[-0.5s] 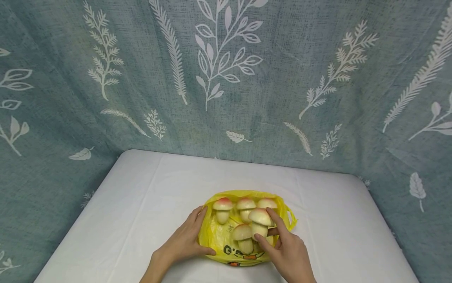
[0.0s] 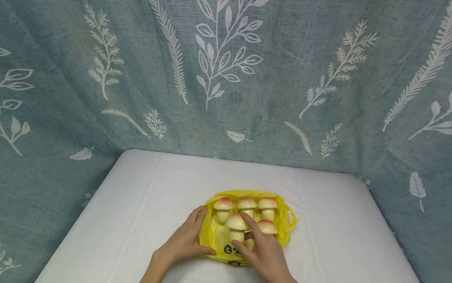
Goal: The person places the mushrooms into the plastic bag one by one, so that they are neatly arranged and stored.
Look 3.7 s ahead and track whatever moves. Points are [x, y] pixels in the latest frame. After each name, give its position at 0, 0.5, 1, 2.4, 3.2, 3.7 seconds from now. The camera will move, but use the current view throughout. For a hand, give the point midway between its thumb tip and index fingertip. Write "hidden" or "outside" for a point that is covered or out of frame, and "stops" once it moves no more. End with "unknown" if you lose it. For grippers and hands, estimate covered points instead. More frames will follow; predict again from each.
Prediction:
cream mushroom with reddish cap: [237, 226] [220, 232] stops
right hand: [240, 224] [225, 228] [223, 228] [224, 228] [245, 224] [266, 210]

